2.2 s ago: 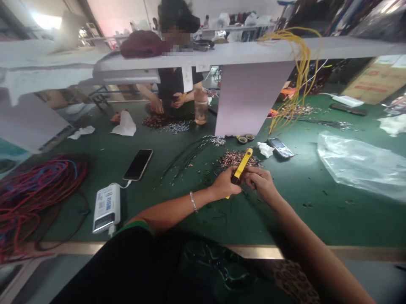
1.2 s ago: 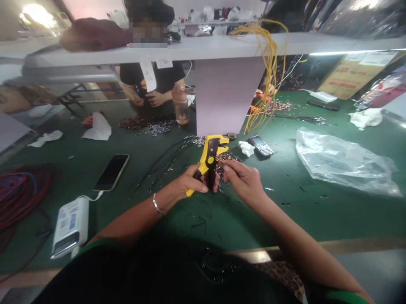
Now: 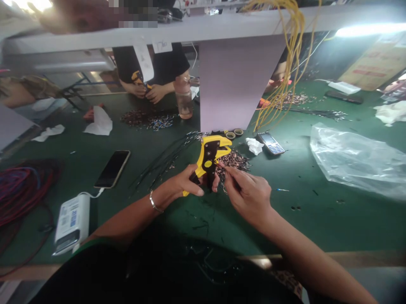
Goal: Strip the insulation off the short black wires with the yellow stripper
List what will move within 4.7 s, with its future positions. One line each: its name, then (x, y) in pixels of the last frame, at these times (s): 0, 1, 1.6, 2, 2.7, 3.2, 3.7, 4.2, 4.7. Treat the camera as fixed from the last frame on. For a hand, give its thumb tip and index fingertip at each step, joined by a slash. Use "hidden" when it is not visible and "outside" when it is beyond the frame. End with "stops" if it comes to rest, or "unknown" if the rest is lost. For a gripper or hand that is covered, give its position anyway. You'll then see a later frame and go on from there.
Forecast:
yellow and black wire stripper: (208, 160) (212, 166) (211, 164) (212, 165) (212, 164) (212, 164) (209, 161) (208, 157) (199, 154)
left hand: (203, 195)/(210, 180) (207, 197)/(220, 179) (207, 197)/(220, 177) (209, 197)/(217, 181) (209, 190)/(215, 178) (211, 186)/(209, 179) (212, 186)/(214, 173) (207, 185)/(219, 171) (211, 182)/(212, 170)
right hand: (229, 175)/(220, 170) (228, 178)/(220, 172) (232, 174)/(227, 170) (226, 179)/(220, 175) (228, 175)/(222, 177) (228, 172)/(221, 172) (228, 170)/(222, 170) (221, 175)/(217, 182) (219, 177)/(215, 171)

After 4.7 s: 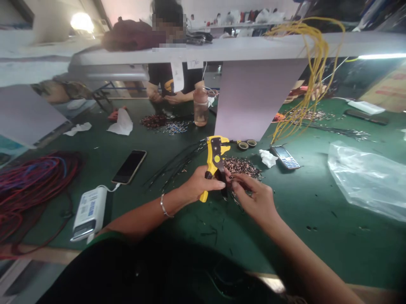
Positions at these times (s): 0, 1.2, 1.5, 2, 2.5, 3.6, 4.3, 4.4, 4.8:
yellow and black wire stripper: (216, 160) (261, 162) (255, 164) (293, 167) (273, 168) (274, 171) (290, 167) (292, 167) (269, 168)
left hand: (226, 188)/(227, 176) (255, 213)/(251, 183) (253, 212)/(251, 182) (230, 174)/(238, 166) (225, 185)/(239, 180) (224, 192)/(230, 195) (228, 179)/(232, 178) (230, 177)/(231, 180) (220, 164)/(221, 169)
right hand: (234, 184)/(229, 177) (257, 173)/(248, 162) (246, 178)/(242, 162) (255, 188)/(250, 179) (253, 199)/(242, 184) (255, 202)/(242, 183) (271, 197)/(258, 177) (273, 195)/(260, 176) (258, 200)/(243, 177)

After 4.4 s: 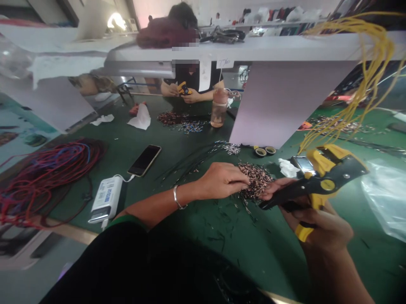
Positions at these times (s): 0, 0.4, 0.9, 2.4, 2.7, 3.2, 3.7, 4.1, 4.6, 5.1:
yellow and black wire stripper: (325, 183) (294, 180) (264, 184) (251, 189) (252, 189) (257, 188) (262, 186) (258, 188) (257, 188) (255, 190)
short black wire: hidden (230, 169) (234, 167) (235, 169) (236, 172) (237, 175) (242, 185) (246, 189) stops
left hand: (246, 183)/(247, 186) (237, 168)/(238, 174) (232, 167)/(233, 171) (231, 170)/(232, 174) (232, 173)/(233, 176) (233, 174)/(233, 177) (237, 183)/(237, 186) (242, 189)/(244, 195) (244, 190)/(246, 197) (243, 193)/(251, 194)
right hand: (297, 210)/(283, 187) (277, 212)/(261, 185) (259, 213)/(245, 190) (249, 215)/(238, 194) (249, 215)/(238, 195) (252, 213)/(241, 193) (253, 210)/(244, 191) (252, 209)/(244, 195) (252, 207)/(248, 202) (249, 202)/(251, 199)

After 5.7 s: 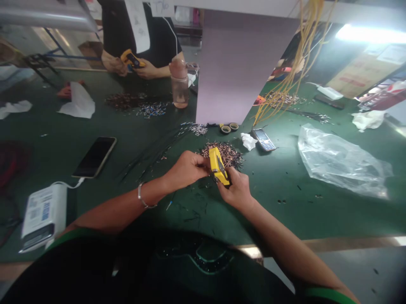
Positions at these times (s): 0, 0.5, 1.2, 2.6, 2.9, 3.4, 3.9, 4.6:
yellow and black wire stripper: (219, 168) (222, 167) (227, 167) (223, 173) (222, 172) (218, 172) (226, 168) (240, 157)
left hand: (214, 174)/(216, 174) (213, 171)/(216, 173) (199, 154)/(201, 156) (199, 159)/(202, 161) (199, 153)/(200, 155) (199, 152)/(199, 154) (198, 151)/(198, 154) (207, 163)/(206, 171)
right hand: (220, 180)/(221, 178) (220, 178)/(224, 181) (220, 188)/(215, 178) (213, 193)/(215, 190) (213, 190)/(215, 186) (211, 190)/(214, 186) (214, 186)/(216, 182) (225, 172)/(226, 167)

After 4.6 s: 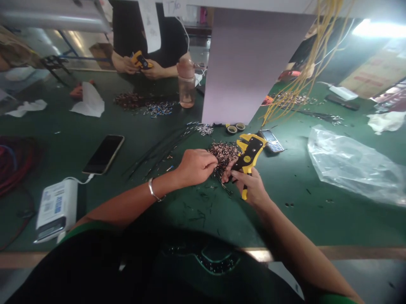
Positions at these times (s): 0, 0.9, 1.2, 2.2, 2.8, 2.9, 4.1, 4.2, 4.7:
yellow and black wire stripper: (247, 158) (244, 157) (239, 162) (236, 164) (229, 166) (226, 168) (225, 168) (229, 168) (234, 165)
short black wire: hidden (211, 156) (211, 156) (217, 164) (220, 166) (217, 166) hidden hidden (213, 152)
left hand: (214, 163)/(212, 170) (208, 157)/(210, 161) (205, 155)/(208, 160) (213, 162)/(214, 167) (225, 170)/(228, 170) (225, 172)/(227, 171) (221, 173)/(225, 173) (220, 172)/(223, 172) (212, 155)/(212, 156)
right hand: (232, 172)/(233, 167) (231, 175)/(233, 167) (227, 182)/(225, 171) (224, 182)/(222, 171) (229, 180)/(230, 164) (229, 181)/(230, 164) (227, 181)/(229, 179) (227, 180)/(230, 181) (223, 182)/(224, 175)

